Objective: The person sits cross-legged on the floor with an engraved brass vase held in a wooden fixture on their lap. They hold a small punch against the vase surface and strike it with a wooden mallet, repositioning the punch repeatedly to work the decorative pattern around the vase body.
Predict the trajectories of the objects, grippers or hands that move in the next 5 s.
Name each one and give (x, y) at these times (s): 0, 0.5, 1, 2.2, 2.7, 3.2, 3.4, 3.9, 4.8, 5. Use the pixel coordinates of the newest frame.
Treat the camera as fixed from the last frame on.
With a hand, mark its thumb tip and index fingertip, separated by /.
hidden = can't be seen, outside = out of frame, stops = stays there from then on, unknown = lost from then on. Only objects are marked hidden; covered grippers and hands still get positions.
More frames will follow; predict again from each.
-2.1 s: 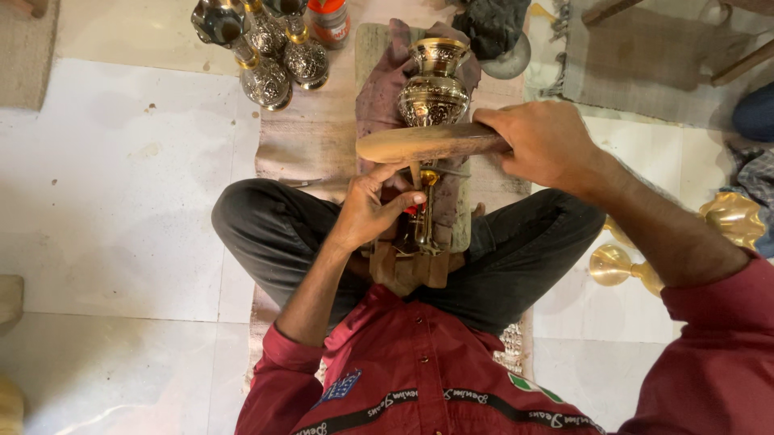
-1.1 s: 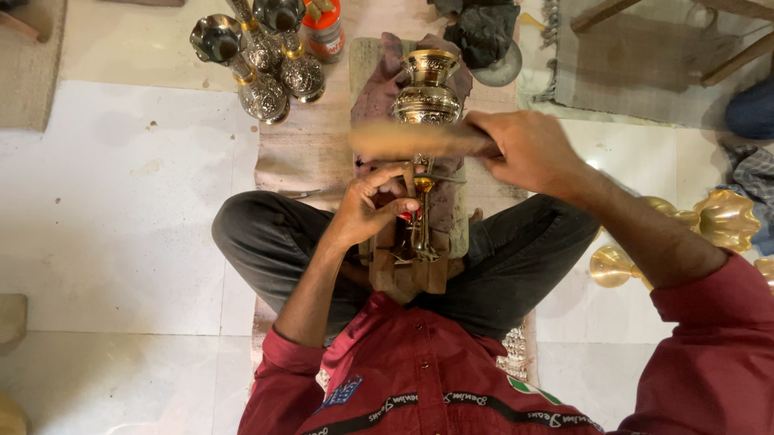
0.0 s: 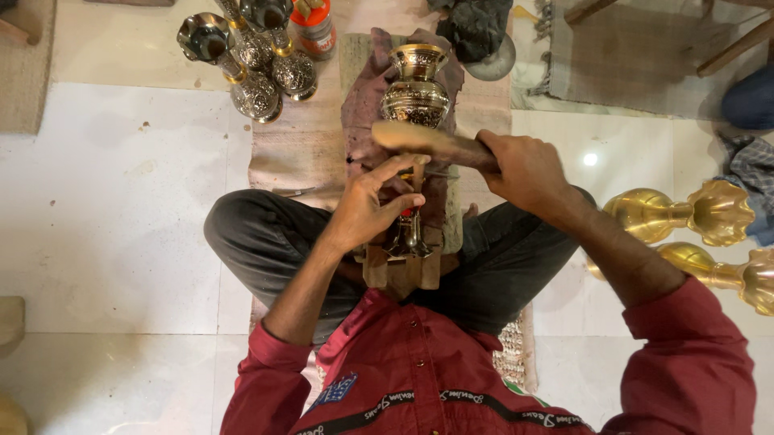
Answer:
wooden mallet: (440, 146) (458, 94) (447, 132) (444, 14) (425, 25) (428, 28) (445, 26) (416, 30) (450, 153) (467, 168)
small punch: (417, 181) (420, 182) (398, 163) (356, 190) (349, 186) (347, 182) (356, 181) (350, 178) (434, 210) (442, 213)
left hand: (421, 201)/(424, 161) (422, 202)/(420, 161) (408, 182)/(406, 145) (380, 194)/(349, 177) (371, 190)/(343, 174) (370, 185)/(345, 167) (379, 184)/(356, 165) (372, 177)/(348, 162) (422, 226)/(447, 193) (424, 224)/(456, 195)
right hand: (483, 169)/(484, 149) (464, 152)/(466, 139) (479, 167)/(484, 147) (390, 30)/(397, 30) (379, 35)/(393, 29) (374, 29)/(390, 24) (380, 25)/(389, 18) (373, 29)/(401, 6) (482, 181)/(492, 160) (499, 204)/(502, 178)

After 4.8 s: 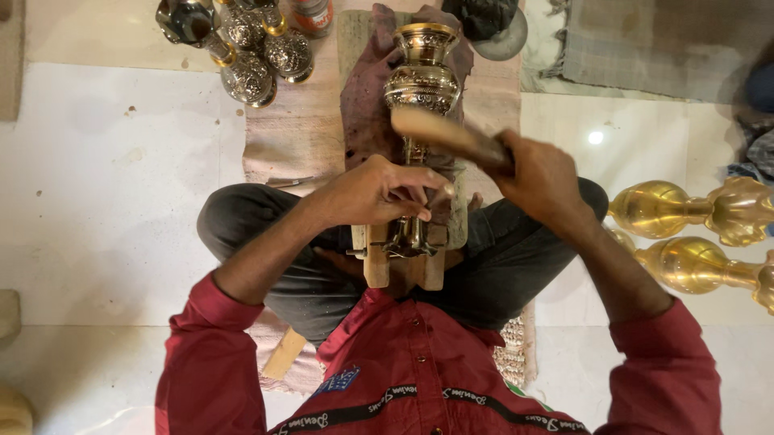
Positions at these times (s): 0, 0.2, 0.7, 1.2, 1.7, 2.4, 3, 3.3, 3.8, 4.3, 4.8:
wooden mallet: (453, 139) (471, 154) (492, 178) (503, 181) (553, 199) (521, 183) (470, 114) (453, 101) (419, 110) (423, 109) (447, 120)
small punch: (437, 201) (445, 204) (447, 202) (450, 202) (451, 203) (445, 178) (406, 154) (404, 152) (407, 152) (410, 150) (410, 157)
left hand: (425, 218)/(451, 184) (427, 215)/(460, 185) (431, 222)/(458, 191) (431, 215)/(468, 183) (431, 216)/(463, 195) (432, 195)/(457, 172) (412, 175)/(409, 135) (412, 170)/(407, 129) (416, 170)/(415, 129) (417, 169)/(413, 127) (416, 179)/(413, 138)
right hand: (487, 168)/(498, 146) (503, 192)/(508, 165) (517, 194)/(520, 173) (531, 201)/(534, 180) (543, 209)/(547, 191) (532, 212)/(541, 192) (523, 139)/(523, 117) (513, 113)/(497, 84) (459, 119)/(452, 86) (468, 121)/(461, 95) (496, 131)/(490, 108)

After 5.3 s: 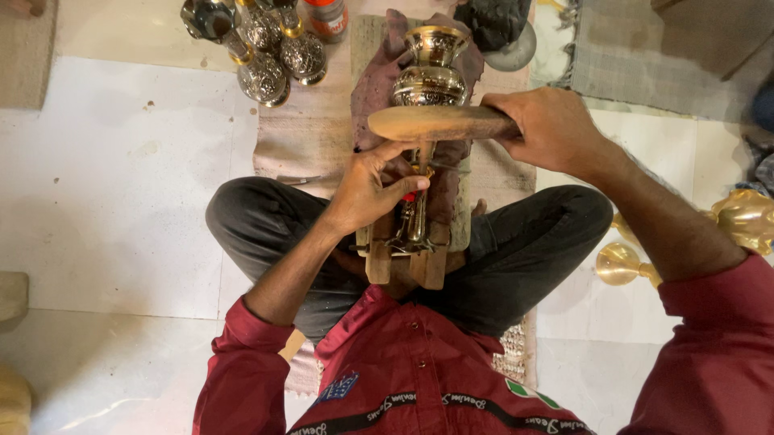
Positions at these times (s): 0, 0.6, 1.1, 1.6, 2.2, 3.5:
wooden mallet: (446, 123) (457, 114) (459, 90) (473, 71) (454, 146) (510, 106)
small punch: (422, 162) (419, 160) (421, 168) (425, 168) (440, 175) (444, 175)
left hand: (424, 182)/(427, 145) (424, 184)/(426, 142) (426, 189)/(424, 149) (427, 190)/(429, 151) (433, 200)/(442, 154) (437, 201)/(447, 153)
right hand: (475, 138)/(481, 119) (501, 142)/(499, 119) (479, 142)/(485, 127) (475, 140)/(469, 124) (486, 166)/(489, 146) (476, 153)/(480, 140)

